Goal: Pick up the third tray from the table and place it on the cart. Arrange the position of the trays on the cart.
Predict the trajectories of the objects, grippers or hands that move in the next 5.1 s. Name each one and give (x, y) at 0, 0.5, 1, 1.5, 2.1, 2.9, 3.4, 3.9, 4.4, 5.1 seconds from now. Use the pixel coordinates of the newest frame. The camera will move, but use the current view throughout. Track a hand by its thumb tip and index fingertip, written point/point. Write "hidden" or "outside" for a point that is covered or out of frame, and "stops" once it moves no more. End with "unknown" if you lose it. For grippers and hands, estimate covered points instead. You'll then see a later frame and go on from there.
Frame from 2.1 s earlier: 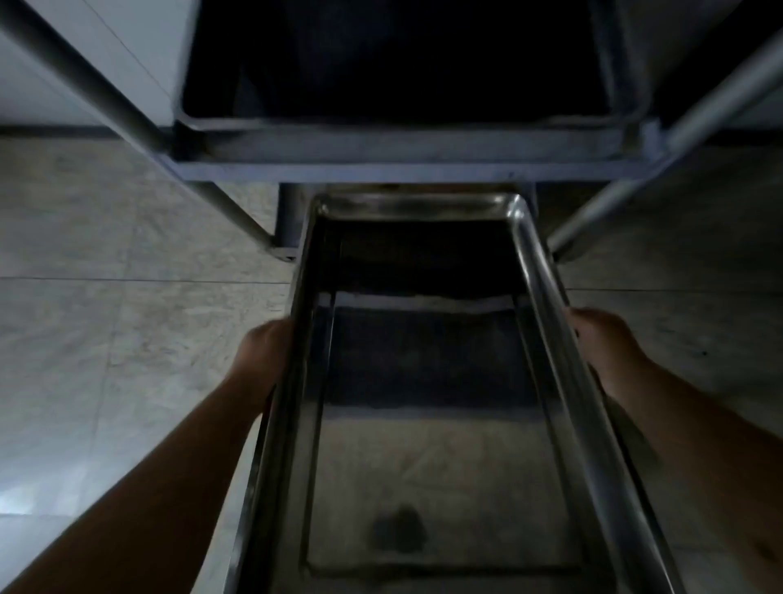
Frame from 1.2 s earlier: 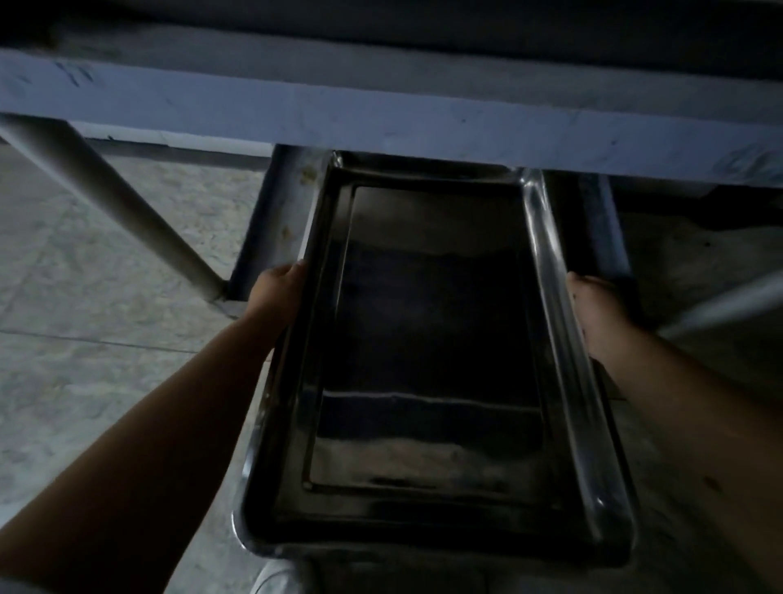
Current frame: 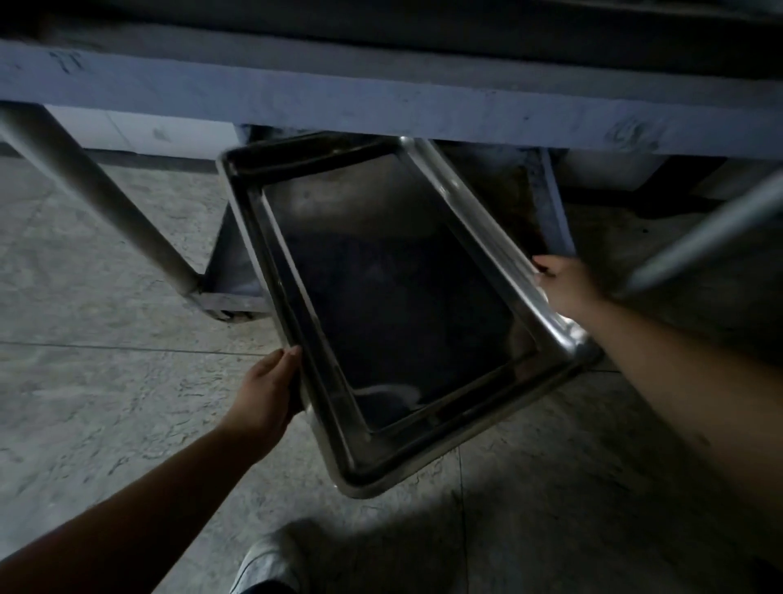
shiny steel tray: (398, 294) (403, 292) (373, 262) (395, 224) (397, 207) (414, 219) stops
left hand: (297, 347)/(320, 350) (317, 349)/(332, 341) (384, 356)/(399, 365) (366, 277)/(376, 288) (386, 265)/(379, 282) unknown
right hand: (537, 277)/(537, 262) (536, 382)/(517, 393) (537, 306)/(542, 316) (553, 335)/(550, 330) (557, 275)/(551, 282) unknown

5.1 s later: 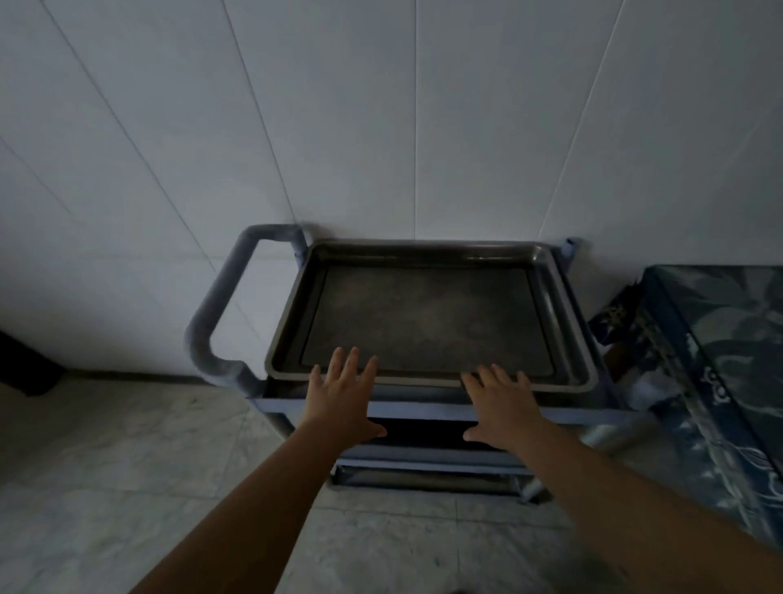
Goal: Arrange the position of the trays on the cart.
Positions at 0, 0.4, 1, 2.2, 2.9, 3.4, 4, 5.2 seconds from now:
shiny steel tray: (426, 478) (426, 478) (426, 478) (426, 478) (426, 478) (426, 478) (426, 478) (420, 443)
dull steel tray: (428, 315) (424, 313) (422, 328) (420, 338) hidden hidden hidden hidden
dark steel tray: (423, 435) (423, 435) (423, 435) (423, 435) (421, 409) (419, 424) (421, 432) hidden
left hand: (385, 428)/(371, 351) (362, 413)/(371, 376) (345, 434)/(361, 411) (392, 571)/(369, 493) (389, 464)/(381, 436) (387, 467)/(374, 459) (391, 510)/(392, 479) (380, 490)/(381, 481)
right hand: (459, 437)/(463, 368) (469, 420)/(465, 382) (487, 410)/(478, 411) (465, 592)/(486, 513) (435, 467)/(446, 445) (438, 467)/(447, 463) (431, 493)/(438, 465) (439, 492)/(443, 487)

